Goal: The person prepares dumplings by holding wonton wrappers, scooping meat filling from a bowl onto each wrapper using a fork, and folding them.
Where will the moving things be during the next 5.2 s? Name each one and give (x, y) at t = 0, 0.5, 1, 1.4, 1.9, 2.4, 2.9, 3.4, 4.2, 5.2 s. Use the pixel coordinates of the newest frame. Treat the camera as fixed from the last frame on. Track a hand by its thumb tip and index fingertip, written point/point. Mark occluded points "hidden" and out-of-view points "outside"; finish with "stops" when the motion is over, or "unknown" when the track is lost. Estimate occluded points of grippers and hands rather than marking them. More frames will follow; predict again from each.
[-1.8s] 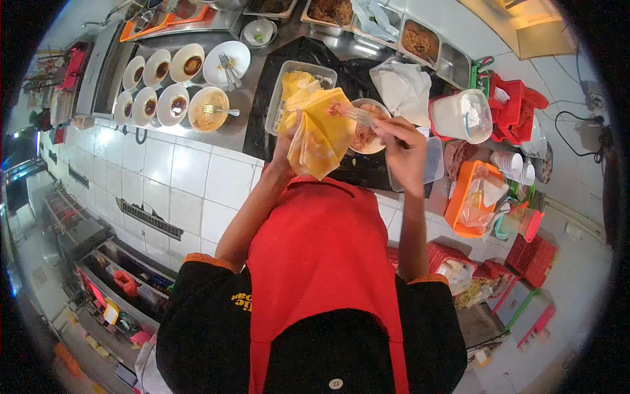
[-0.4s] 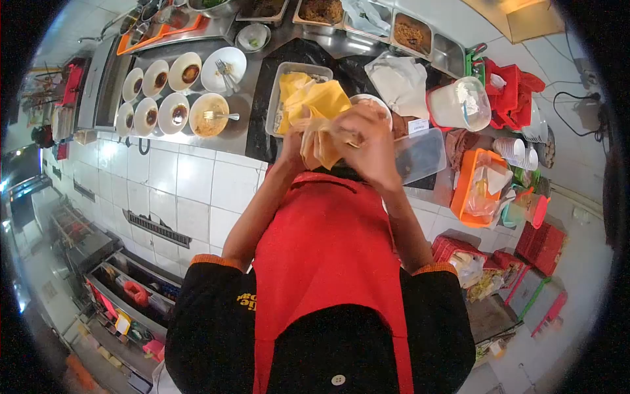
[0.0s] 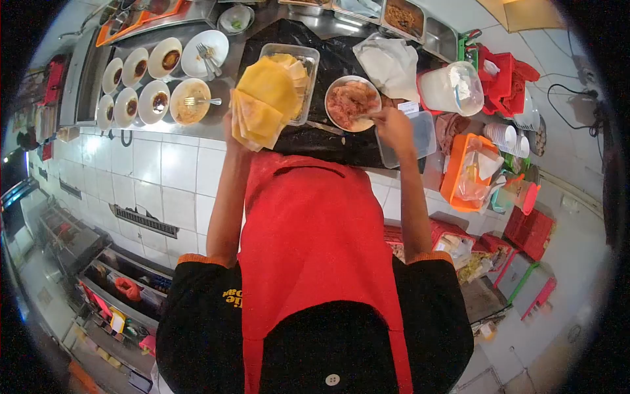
stack of yellow wonton wrappers: (264, 100) (273, 108) (276, 108) (277, 109) (305, 101) (304, 96) (293, 91) (286, 96) (272, 102) (297, 95)
metal fork: (372, 116) (370, 115) (369, 111) (376, 111) (351, 87) (359, 81) (356, 85) (330, 113) (367, 111) (345, 78)
bunch of folded wontons: (256, 121) (266, 128) (268, 126) (270, 128) (300, 123) (297, 121) (289, 110) (280, 116) (267, 122) (292, 121)
left hand: (230, 97)/(255, 87) (240, 100)/(264, 92) (244, 99)/(269, 91) (248, 98)/(273, 91) (278, 88)/(306, 85) (272, 91)/(301, 86) (261, 80)/(294, 74) (251, 89)/(280, 84) (238, 94)/(265, 86) (263, 86)/(293, 81)
right hand: (375, 121)/(370, 116) (379, 123)/(376, 116) (377, 119)/(376, 115) (390, 121)/(387, 113) (365, 95)/(358, 86) (372, 89)/(358, 81) (362, 100)/(359, 87) (343, 126)/(338, 109) (376, 120)/(376, 114) (362, 89)/(354, 81)

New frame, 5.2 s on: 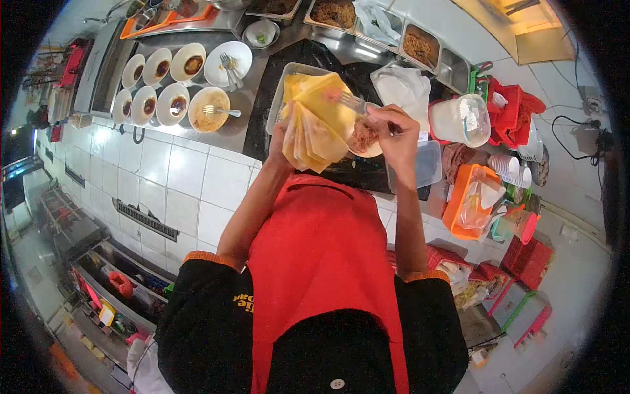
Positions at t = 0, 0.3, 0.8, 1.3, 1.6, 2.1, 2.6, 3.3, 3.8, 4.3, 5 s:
stack of yellow wonton wrappers: (318, 118) (317, 113) (303, 114) (326, 118) (290, 118) (294, 123) (297, 125) (314, 115) (316, 120) (330, 123) (285, 121)
metal fork: (364, 106) (366, 107) (362, 112) (334, 148) (383, 141) (382, 144) (388, 147) (387, 127) (358, 119) (360, 130) (379, 147)
bunch of folded wontons: (311, 142) (310, 141) (298, 131) (316, 144) (282, 134) (288, 140) (290, 142) (308, 141) (310, 143) (325, 149) (278, 139)
left hand: (287, 105)/(315, 104) (290, 112)/(310, 109) (266, 102)/(298, 95) (301, 109)/(327, 116) (259, 108)/(286, 102) (264, 111)/(290, 107) (270, 112)/(293, 107) (285, 105)/(312, 101) (283, 107)/(313, 104) (309, 114)/(331, 115) (248, 114)/(275, 106)
right hand: (379, 119)/(372, 110) (385, 119)/(373, 110) (376, 124)/(367, 114) (345, 154)/(340, 140) (389, 147)/(383, 140) (389, 146)/(386, 143) (398, 152)/(397, 144) (392, 126)/(386, 117) (372, 128)/(363, 118) (353, 137)/(359, 126) (390, 152)/(386, 149)

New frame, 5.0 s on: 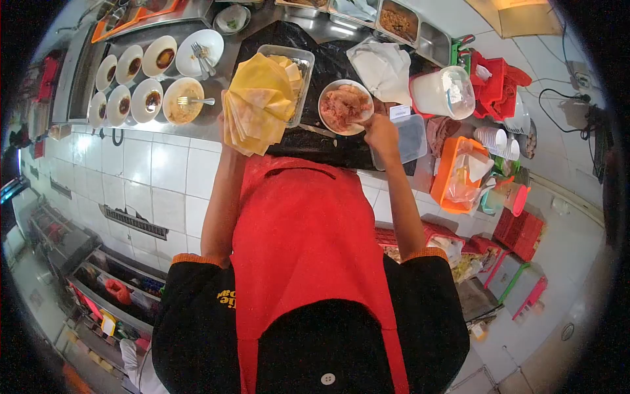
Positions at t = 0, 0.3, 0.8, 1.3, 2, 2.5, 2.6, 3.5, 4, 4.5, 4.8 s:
stack of yellow wonton wrappers: (259, 103) (257, 105) (275, 107) (292, 100) (281, 92) (289, 99) (288, 96) (270, 86) (249, 86) (196, 94) (258, 120)
metal fork: (359, 123) (360, 125) (367, 113) (354, 88) (293, 153) (340, 86) (333, 81) (305, 90) (264, 95) (359, 102) (355, 118)
bunch of folded wontons: (253, 122) (252, 124) (272, 127) (288, 125) (270, 120) (284, 128) (284, 127) (281, 109) (265, 101) (270, 78) (270, 78)
left hand: (220, 100)/(247, 88) (217, 100)/(243, 88) (236, 107)/(258, 98) (255, 88)/(288, 83) (251, 85)/(281, 75) (255, 99)/(281, 85) (251, 97)/(276, 83) (254, 83)/(284, 80) (215, 89)/(246, 71) (175, 97)/(188, 84) (239, 112)/(256, 108)
right hand: (371, 128)/(368, 125) (370, 129)/(367, 126) (382, 124)/(373, 114) (364, 96)/(360, 87) (322, 154)/(307, 139) (367, 101)/(346, 86) (364, 101)/(340, 83) (298, 112)/(301, 94) (262, 115)/(270, 89) (361, 103)/(358, 95) (364, 126)/(361, 120)

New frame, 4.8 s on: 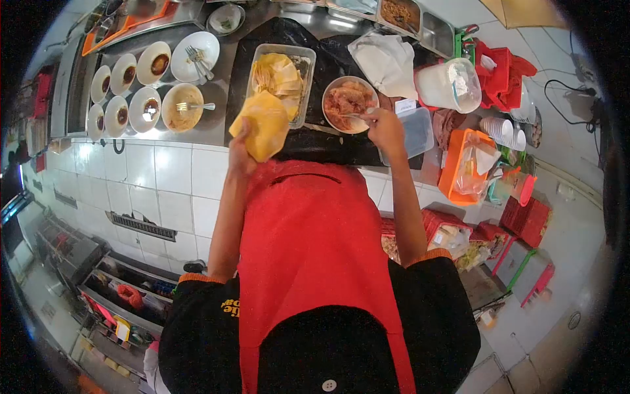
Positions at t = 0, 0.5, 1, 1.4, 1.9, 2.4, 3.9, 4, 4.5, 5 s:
stack of yellow wonton wrappers: (262, 125) (289, 136) (292, 132) (294, 128) (305, 113) (309, 111) (328, 103) (320, 98) (272, 101) (278, 103)
metal fork: (361, 116) (362, 117) (366, 114) (363, 109) (369, 109) (375, 112) (355, 95) (344, 88) (371, 115) (367, 120)
left hand: (241, 119)/(258, 112) (273, 128)/(287, 124) unknown
right hand: (370, 124)/(367, 118) (373, 125)/(368, 121) (377, 124)/(373, 116) (378, 124)/(375, 118) (381, 121)/(376, 113) (393, 122)/(384, 111) (357, 109)/(362, 96) (342, 112)/(350, 100) (378, 118)/(375, 114) (377, 125)/(374, 122)

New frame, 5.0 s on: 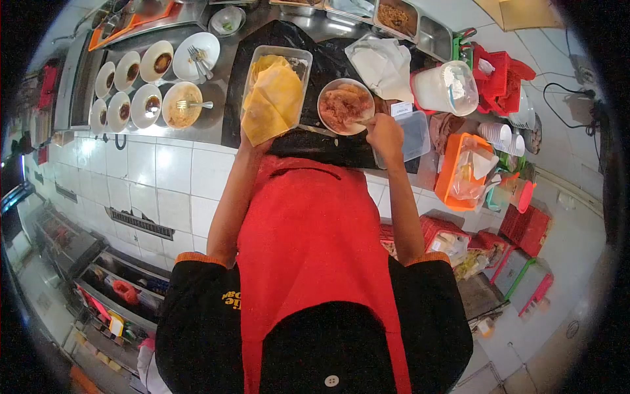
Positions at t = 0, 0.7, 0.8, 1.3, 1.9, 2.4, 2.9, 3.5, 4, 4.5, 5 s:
stack of yellow wonton wrappers: (272, 101) (304, 107) (310, 106) (308, 101) (280, 89) (310, 99) (274, 104) (282, 105) (291, 108) (296, 97) (300, 102)
metal fork: (361, 121) (361, 96) (352, 88) (354, 88) (355, 90) (305, 126) (356, 124) (363, 118) (369, 109) (366, 99) (343, 95)
left hand: (255, 97)/(268, 83) (283, 90)/(308, 84) (287, 88)/(314, 81) (283, 91)/(306, 90) (248, 82)/(284, 68) (288, 99)/(306, 98) (244, 103)/(266, 89) (257, 100)/(277, 92) (268, 98)/(287, 95) (269, 87)/(294, 83) (273, 92)/(299, 88)
right hand: (371, 126)/(368, 123) (375, 106)/(368, 96) (367, 98)/(362, 89) (375, 95)/(363, 88) (371, 100)/(363, 90) (316, 133)/(314, 118) (369, 128)/(365, 123) (372, 122)/(372, 119) (388, 118)/(381, 110) (377, 101)/(368, 93) (361, 102)/(346, 94)

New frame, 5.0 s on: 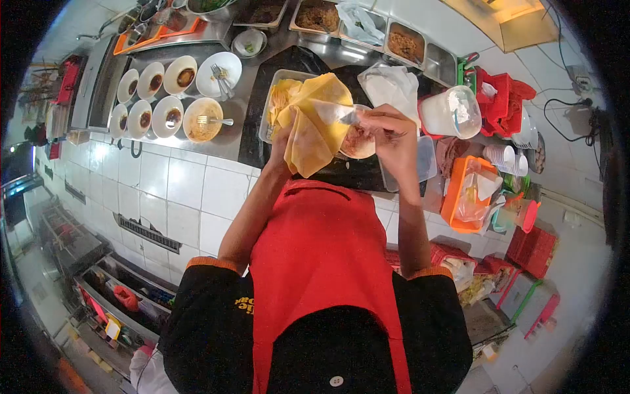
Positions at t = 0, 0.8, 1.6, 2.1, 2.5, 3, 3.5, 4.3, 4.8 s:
stack of yellow wonton wrappers: (318, 123) (303, 121) (288, 127) (289, 132) (318, 138) (312, 130) (278, 127) (289, 131) (312, 125)
metal fork: (356, 117) (326, 155) (373, 147) (373, 151) (362, 127) (350, 122) (376, 144) (378, 143) (355, 115)
left hand: (294, 113)/(317, 110) (278, 117)/(301, 113) (260, 122)/(280, 116) (270, 127)/(284, 120) (300, 125)/(318, 126) (293, 132)/(307, 129) (249, 128)/(265, 119) (267, 131)/(282, 127) (287, 119)/(307, 119)
right hand: (372, 124)/(360, 116) (343, 155)/(337, 142) (380, 152)/(377, 147) (385, 154)/(382, 150) (376, 136)/(368, 126) (375, 133)/(365, 124) (386, 149)/(383, 145) (397, 151)/(386, 144) (377, 126)/(369, 119)

